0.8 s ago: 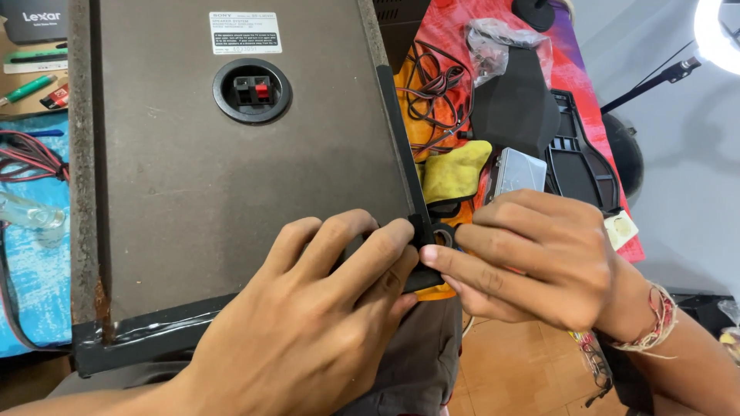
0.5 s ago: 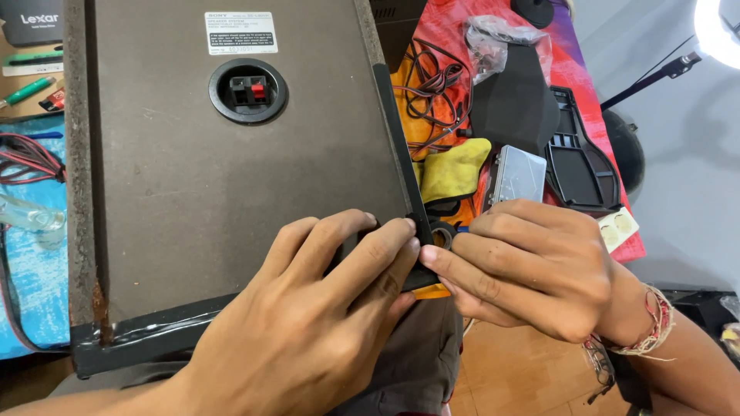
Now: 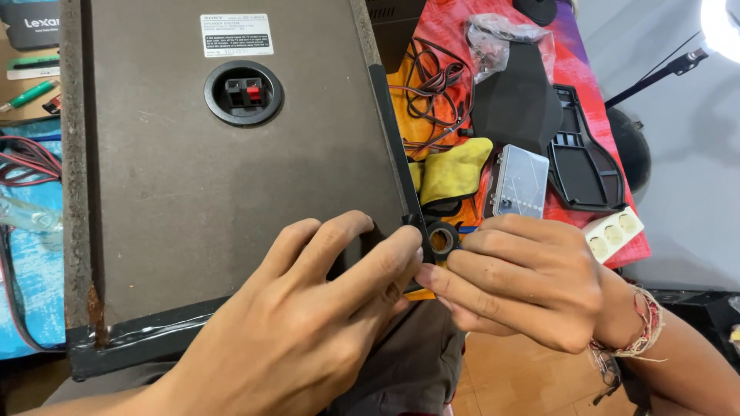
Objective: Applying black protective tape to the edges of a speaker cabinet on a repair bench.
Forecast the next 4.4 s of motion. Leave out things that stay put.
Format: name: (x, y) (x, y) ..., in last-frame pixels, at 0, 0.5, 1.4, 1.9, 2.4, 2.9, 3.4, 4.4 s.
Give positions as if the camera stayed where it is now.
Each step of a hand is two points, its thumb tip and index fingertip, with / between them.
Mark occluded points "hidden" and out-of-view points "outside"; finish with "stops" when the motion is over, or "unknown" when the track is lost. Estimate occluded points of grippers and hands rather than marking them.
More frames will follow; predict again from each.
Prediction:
left hand: (412, 298)/(387, 275) (404, 299)/(405, 172) (397, 294)/(402, 252) (412, 296)/(392, 197) (412, 299)/(383, 195) (392, 299)/(376, 208) (394, 301)/(372, 207) (393, 296)/(377, 222)
right hand: (439, 282)/(431, 267) (441, 246)/(415, 225) (428, 276)/(423, 261) (421, 286)/(423, 222) (420, 292)/(399, 193) (416, 282)/(405, 230) (412, 282)/(418, 238) (413, 277)/(414, 252)

